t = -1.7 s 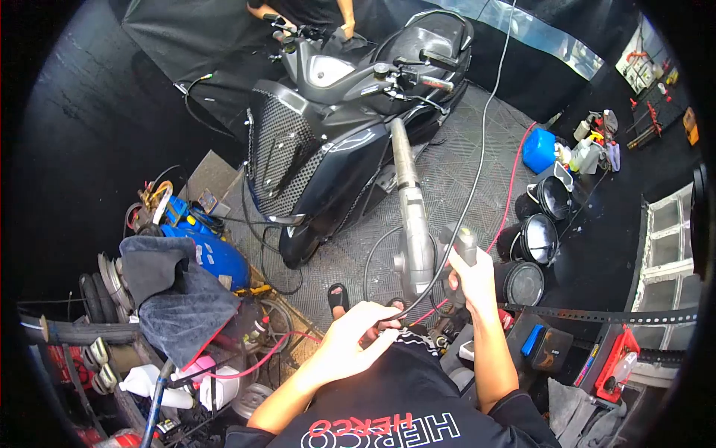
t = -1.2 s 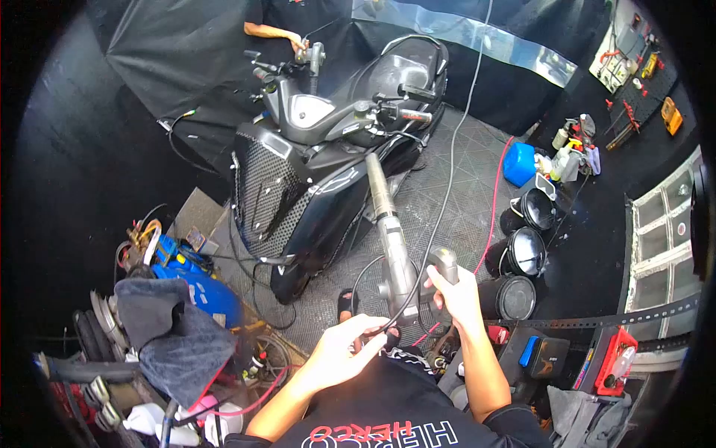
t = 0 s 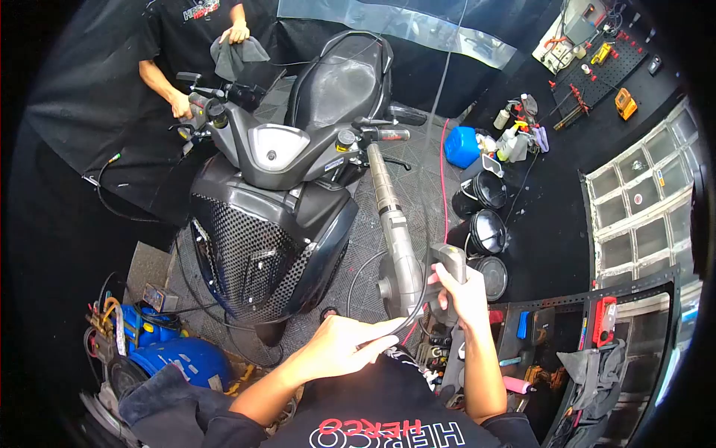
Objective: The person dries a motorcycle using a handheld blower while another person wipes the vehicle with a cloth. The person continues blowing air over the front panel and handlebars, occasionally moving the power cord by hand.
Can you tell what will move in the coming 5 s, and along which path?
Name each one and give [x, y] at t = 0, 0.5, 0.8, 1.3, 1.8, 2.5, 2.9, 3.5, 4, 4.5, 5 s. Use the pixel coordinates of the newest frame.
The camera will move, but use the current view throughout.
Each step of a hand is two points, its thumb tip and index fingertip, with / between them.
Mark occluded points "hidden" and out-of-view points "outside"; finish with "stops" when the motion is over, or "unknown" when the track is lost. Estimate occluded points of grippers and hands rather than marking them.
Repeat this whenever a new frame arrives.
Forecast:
gray handheld air blower: [403, 255] [413, 272] [421, 277] [449, 268] [462, 252] [467, 245] [463, 240] [471, 238] [465, 233] [454, 245] [428, 258]
black power cord: [427, 263] [424, 257] [466, 256] [500, 251] [501, 246] [519, 237] [517, 234] [513, 231] [520, 227] [497, 231] [465, 233]
left hand: [391, 343]/[403, 317] [399, 333]/[409, 315] [444, 330]/[456, 309] [482, 314]/[491, 296] [497, 302]/[504, 279] [512, 301]/[515, 278] [513, 301]/[516, 273] [511, 296]/[511, 268] [509, 296]/[513, 265] [488, 304]/[494, 265] [459, 308]/[458, 265]
right hand: [439, 267]/[435, 268] [451, 285]/[449, 282] [455, 290]/[456, 292] [474, 280]/[471, 277] [490, 262]/[483, 262] [495, 238]/[481, 244] [488, 233]/[477, 238] [498, 247]/[494, 250] [495, 247]/[487, 249] [490, 253]/[481, 253] [468, 260]/[466, 257]

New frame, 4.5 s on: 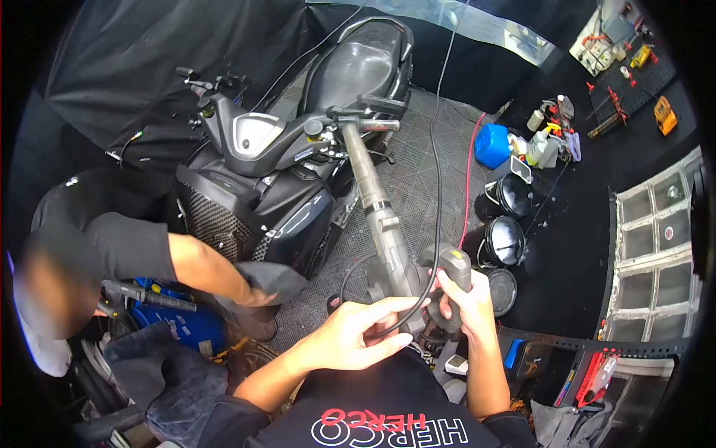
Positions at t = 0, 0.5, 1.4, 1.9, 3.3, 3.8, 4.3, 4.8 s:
gray handheld air blower: [396, 258] [362, 267] [311, 249] [301, 230] [370, 215] [388, 184] [311, 182] [236, 178]
black power cord: [436, 252] [385, 248] [326, 235] [322, 237] [384, 212] [397, 180] [329, 152] [247, 161]
left hand: [402, 340]/[420, 294] [360, 334]/[370, 284] [309, 326]/[326, 284] [306, 321]/[325, 280] [372, 296]/[386, 257] [410, 252]/[410, 213] [339, 241]/[337, 184] [248, 242]/[245, 188]
right hand: [439, 275]/[434, 273] [404, 279]/[408, 274] [342, 238]/[363, 238] [326, 210]/[343, 209] [387, 179]/[406, 178] [406, 154]/[408, 144] [336, 153]/[348, 130] [242, 147]/[267, 125]

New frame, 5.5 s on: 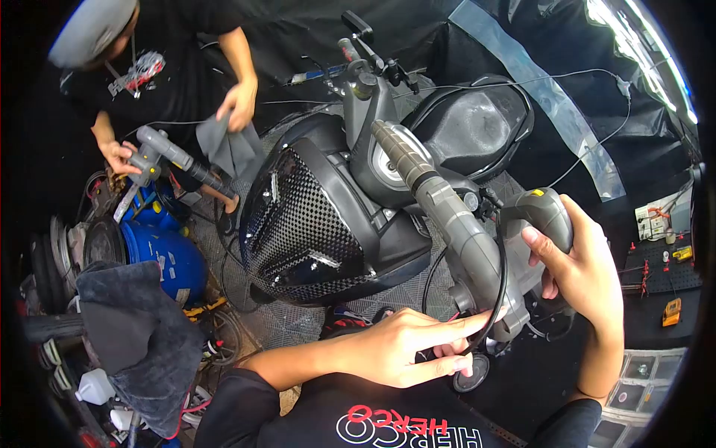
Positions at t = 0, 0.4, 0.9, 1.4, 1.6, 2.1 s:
gray handheld air blower: [468, 235] [458, 228] [474, 198] [476, 186] [476, 177] [480, 174]
black power cord: [503, 269] [488, 256] [499, 239] [494, 219] [496, 214] [501, 212]
left hand: [459, 362]/[492, 309] [450, 342]/[477, 302] [450, 334]/[472, 274] [453, 305]/[465, 254] [453, 301]/[464, 252] [456, 282]/[463, 242]
right hand: [527, 232]/[539, 222] [508, 217]/[520, 209] [517, 188]/[528, 187] [513, 171]/[521, 178] [515, 168]/[521, 172] [521, 166]/[523, 170]

